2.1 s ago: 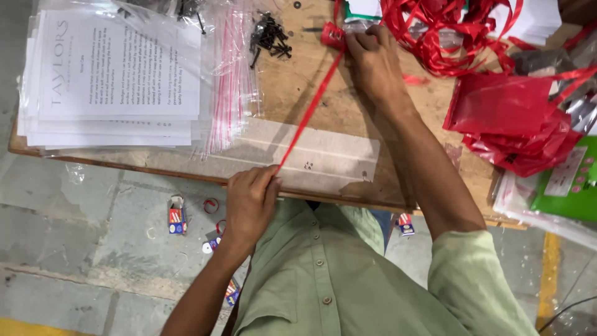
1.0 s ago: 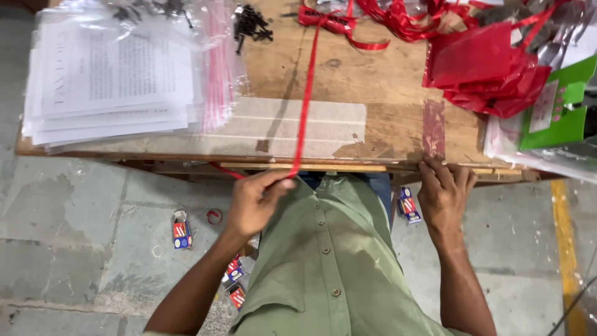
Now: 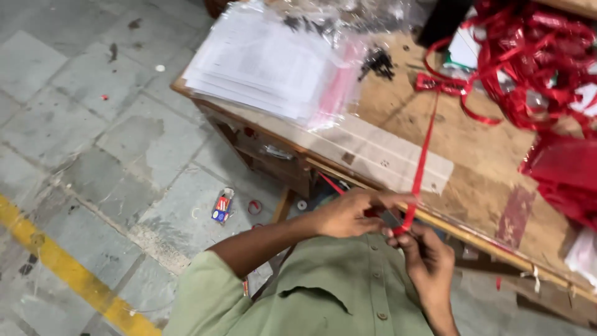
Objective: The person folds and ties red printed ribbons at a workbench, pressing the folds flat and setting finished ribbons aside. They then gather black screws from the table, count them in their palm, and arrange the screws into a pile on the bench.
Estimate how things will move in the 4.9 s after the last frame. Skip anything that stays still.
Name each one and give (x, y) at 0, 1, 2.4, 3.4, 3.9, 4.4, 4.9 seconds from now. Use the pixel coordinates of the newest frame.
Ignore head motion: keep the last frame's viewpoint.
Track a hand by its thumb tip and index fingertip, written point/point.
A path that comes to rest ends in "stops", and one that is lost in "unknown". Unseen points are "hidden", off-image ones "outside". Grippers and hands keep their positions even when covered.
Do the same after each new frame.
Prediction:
small red printed packet tied with ribbon: (440, 85) (440, 85) (440, 85) (440, 85) (440, 85) (479, 43) hidden
long red satin ribbon: (405, 224) (403, 208) (397, 208) (317, 195) (291, 185) (295, 174) (293, 173)
flat metal cutter blade: (392, 220) (423, 209) hidden (447, 195) (471, 161) stops
left hand: (389, 226)/(414, 196) (402, 220)/(408, 198) (389, 206)/(392, 201) (368, 217)/(380, 183) (319, 225)/(338, 200) (323, 213)/(336, 192) (327, 211)/(336, 191)
right hand: (404, 235)/(400, 231) (424, 221)/(425, 222) (423, 220)/(423, 221) (455, 213)/(454, 217) (448, 149)/(455, 128) (459, 92)/(469, 81) outside

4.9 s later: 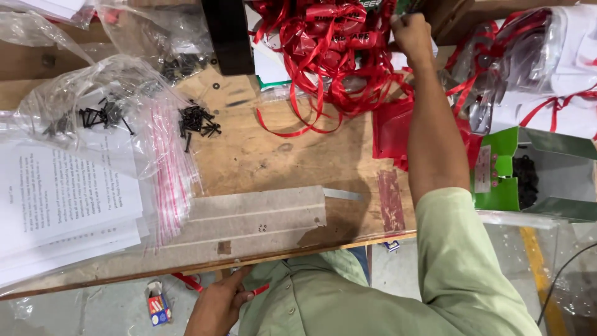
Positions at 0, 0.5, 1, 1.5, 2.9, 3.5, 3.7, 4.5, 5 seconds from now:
long red satin ribbon: (192, 283) (198, 298) (189, 313) (200, 305) hidden hidden hidden hidden hidden
flat metal cutter blade: (343, 194) (343, 194) (366, 201) (392, 224) stops
small bunch of black screws: hidden hidden hidden hidden (260, 214) (276, 225) stops
left hand: (251, 295)/(249, 264) (225, 335)/(225, 331) outside outside/(219, 333) outside/(254, 319) (257, 224)/(258, 219) (271, 232)/(264, 221) (273, 238)/(267, 216) (293, 240)/(272, 205)
right hand: (396, 14)/(403, 20) (395, 136)/(379, 126) (373, 246)/(383, 204) (393, 224)/(406, 195) (274, 228)/(265, 220) (294, 222)/(283, 206) (295, 218)/(289, 211) (296, 229)/(290, 216) (291, 227)/(289, 216)

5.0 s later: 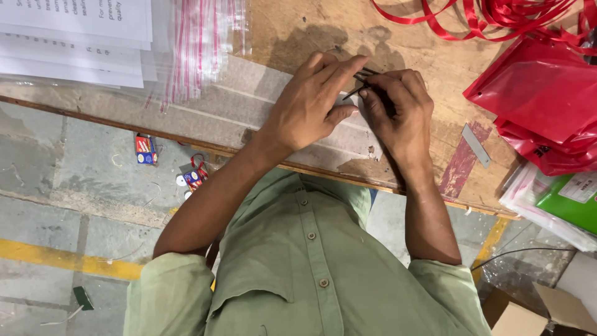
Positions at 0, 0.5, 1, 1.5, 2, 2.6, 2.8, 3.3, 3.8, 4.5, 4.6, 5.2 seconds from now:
small bunch of black screws: (361, 82) (361, 84) (359, 88) (382, 87) (387, 88) (393, 90) stops
small bunch of black screws: hidden hidden hidden hidden outside (354, 9) (343, 32) (305, 66) (301, 63) (314, 77) (313, 77) (305, 83)
left hand: (356, 113)/(365, 53) (357, 108)/(359, 52) (356, 109)/(359, 51) (352, 108)/(351, 52) (320, 69)/(309, 39) (321, 65)/(312, 35) (320, 63)/(306, 23) (312, 61)/(312, 52) (308, 61)/(304, 49) (303, 97)/(293, 69) stops
right hand: (364, 95)/(371, 80) (357, 106)/(382, 59) (355, 104)/(365, 66) (381, 96)/(384, 76) outside (363, 5)/outside (352, 33)/(352, 23) (351, 22)/(351, 4) outside (334, 87)/(322, 66) (334, 88)/(327, 67) (316, 100)/(303, 80)

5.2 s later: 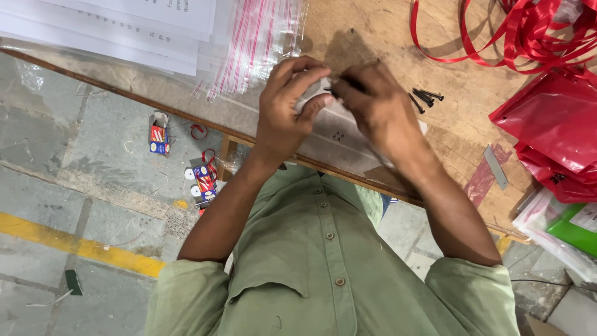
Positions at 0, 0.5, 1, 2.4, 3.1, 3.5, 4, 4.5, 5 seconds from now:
small bunch of black screws: (424, 99) (424, 99) (424, 99) (424, 99) (411, 104) (415, 104) (420, 105) stops
small bunch of black screws: (336, 86) (399, 129) (397, 126) (394, 126) (412, 111) (414, 113) stops
single black screw: hidden hidden hidden hidden hidden outside (351, 15) (376, 73) (398, 122)
left hand: (330, 98)/(327, 71) (329, 98)/(328, 76) (330, 102)/(332, 83) (326, 105)/(328, 86) (321, 104)/(324, 85) (320, 104)/(322, 85) (323, 106)/(324, 90) (322, 105)/(323, 89) (327, 109)/(330, 93)
right hand: (344, 103)/(336, 82) (390, 146)/(390, 124) (411, 156)/(420, 144) (389, 138)/(407, 115) (403, 123)/(417, 115) (376, 13)/outside (363, 24)/(366, 8) (344, 98)/(346, 86) (404, 137)/(413, 131)

